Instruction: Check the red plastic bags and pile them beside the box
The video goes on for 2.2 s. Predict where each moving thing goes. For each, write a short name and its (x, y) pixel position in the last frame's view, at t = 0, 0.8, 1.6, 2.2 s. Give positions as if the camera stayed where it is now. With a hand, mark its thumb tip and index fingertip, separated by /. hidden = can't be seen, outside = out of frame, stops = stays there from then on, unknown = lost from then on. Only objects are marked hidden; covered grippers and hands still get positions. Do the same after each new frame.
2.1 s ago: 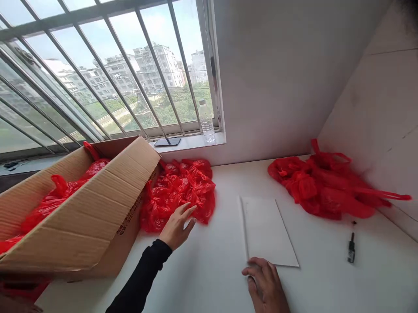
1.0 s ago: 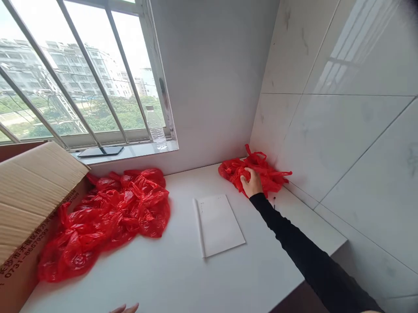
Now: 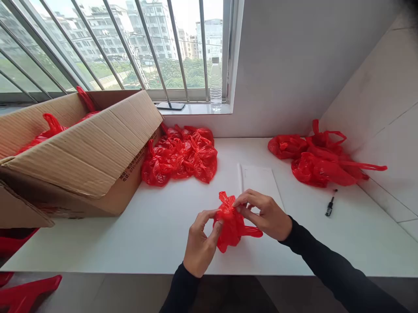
left hand: (221, 220)/(223, 210) (227, 227)/(227, 221) (194, 217)/(198, 216) (197, 233)/(198, 226)
right hand: (241, 208)/(234, 208) (246, 222)/(243, 216) (267, 208)/(264, 207) (272, 227)/(273, 229)

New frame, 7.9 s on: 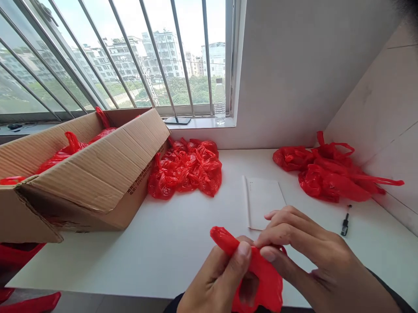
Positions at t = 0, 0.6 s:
red plastic bag: (258, 278) (251, 269)
right hand: (266, 255)/(261, 257) (252, 241)/(234, 229)

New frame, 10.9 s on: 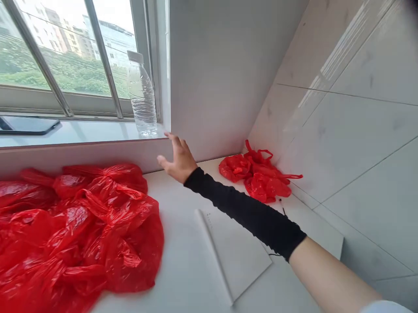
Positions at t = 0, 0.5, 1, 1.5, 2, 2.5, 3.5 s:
red plastic bag: (265, 186) (277, 184) (393, 299) outside outside hidden hidden
right hand: (163, 155)/(168, 133) (282, 177)/(284, 173) (345, 222)/(341, 215) outside outside (375, 303)/(332, 267) outside

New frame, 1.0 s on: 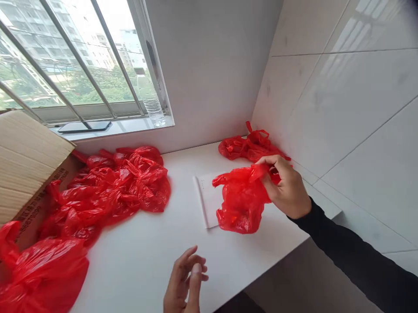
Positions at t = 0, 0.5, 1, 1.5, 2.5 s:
red plastic bag: (242, 200) (224, 275) (209, 273) (199, 265) (192, 289)
left hand: (201, 262)/(195, 246) (178, 287)/(170, 264) (160, 269)/(157, 255) (126, 275)/(120, 255) (133, 304)/(114, 291)
right hand: (261, 174)/(257, 169) (252, 269)/(237, 250) (245, 225)/(243, 238) (260, 216)/(250, 202) (230, 266)/(216, 264)

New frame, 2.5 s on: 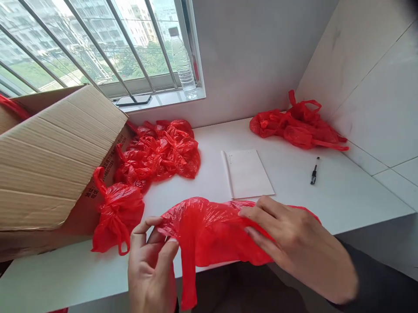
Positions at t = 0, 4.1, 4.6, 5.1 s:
red plastic bag: (219, 233) hidden (264, 270) (266, 280)

